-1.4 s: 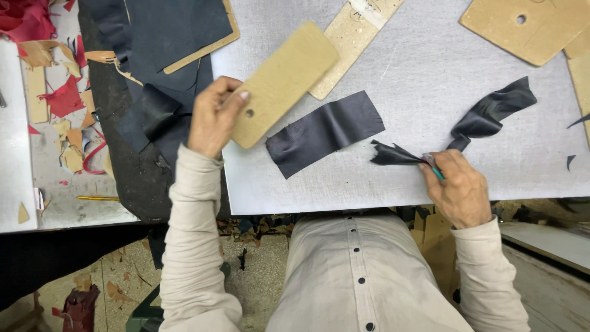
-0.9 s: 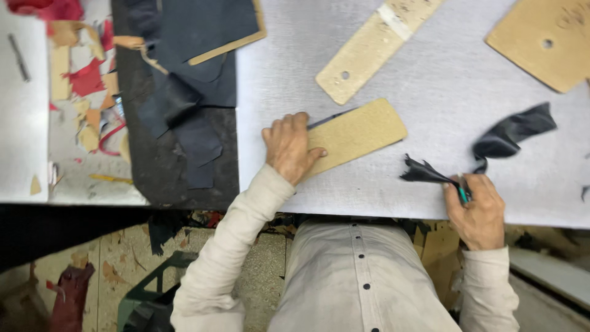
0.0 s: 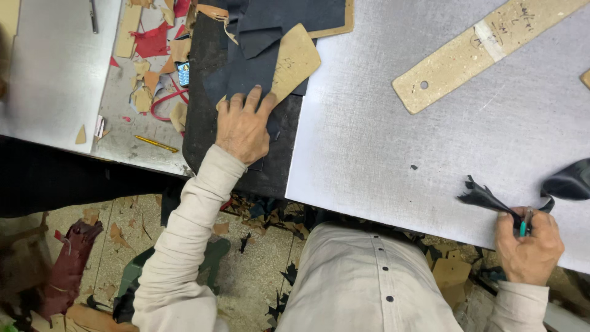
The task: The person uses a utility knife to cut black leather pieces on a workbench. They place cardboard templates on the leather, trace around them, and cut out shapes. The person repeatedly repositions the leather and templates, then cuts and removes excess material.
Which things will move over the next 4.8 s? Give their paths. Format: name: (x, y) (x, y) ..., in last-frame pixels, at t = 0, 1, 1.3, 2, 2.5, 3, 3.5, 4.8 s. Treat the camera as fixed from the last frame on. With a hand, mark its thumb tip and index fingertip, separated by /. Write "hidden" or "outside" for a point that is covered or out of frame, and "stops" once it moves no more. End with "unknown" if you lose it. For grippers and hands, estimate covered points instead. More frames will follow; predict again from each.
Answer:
short rounded cardboard template: (279, 72) (278, 85) stops
rectangular black leather piece: (249, 74) (252, 89) stops
black leather strip with a wide end: (560, 187) (520, 190) (537, 195) (502, 188) (503, 190) (508, 202) (524, 183) (511, 187)
teal utility knife: (524, 226) outside outside (581, 223) (584, 228) (584, 237) (580, 237) outside
left hand: (261, 127)/(270, 94) (405, 186)/(406, 174) (395, 191)/(381, 179) (370, 157)/(361, 148) (365, 153)/(362, 142) (399, 182)/(415, 163) (428, 167)/(459, 159) (535, 260)/(549, 191)
right hand: (509, 215)/(514, 223) (572, 178)/(587, 186) outside (561, 196)/(568, 197) (563, 208)/(574, 202) (565, 215)/(577, 211) (571, 229)/(589, 218) outside

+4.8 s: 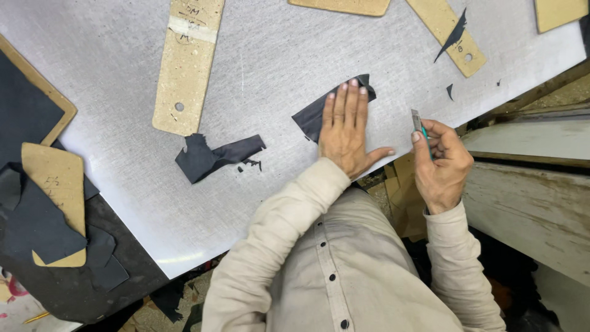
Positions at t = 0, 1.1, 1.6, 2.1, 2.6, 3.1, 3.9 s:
teal utility knife: (423, 134) (406, 98) (373, 86) (421, 144) (358, 118) (356, 124) (474, 48)
left hand: (391, 149)/(359, 90) (401, 141)/(370, 73) (379, 157)/(347, 96) (339, 201)/(309, 148) (302, 131)/(282, 118) (306, 138)/(280, 118) (304, 141)/(278, 121)
right hand: (415, 133)/(421, 122) (401, 96)/(403, 83) (377, 90)/(376, 75) (410, 135)/(412, 126) (340, 136)/(328, 131) (335, 139)/(322, 133) (445, 71)/(430, 64)

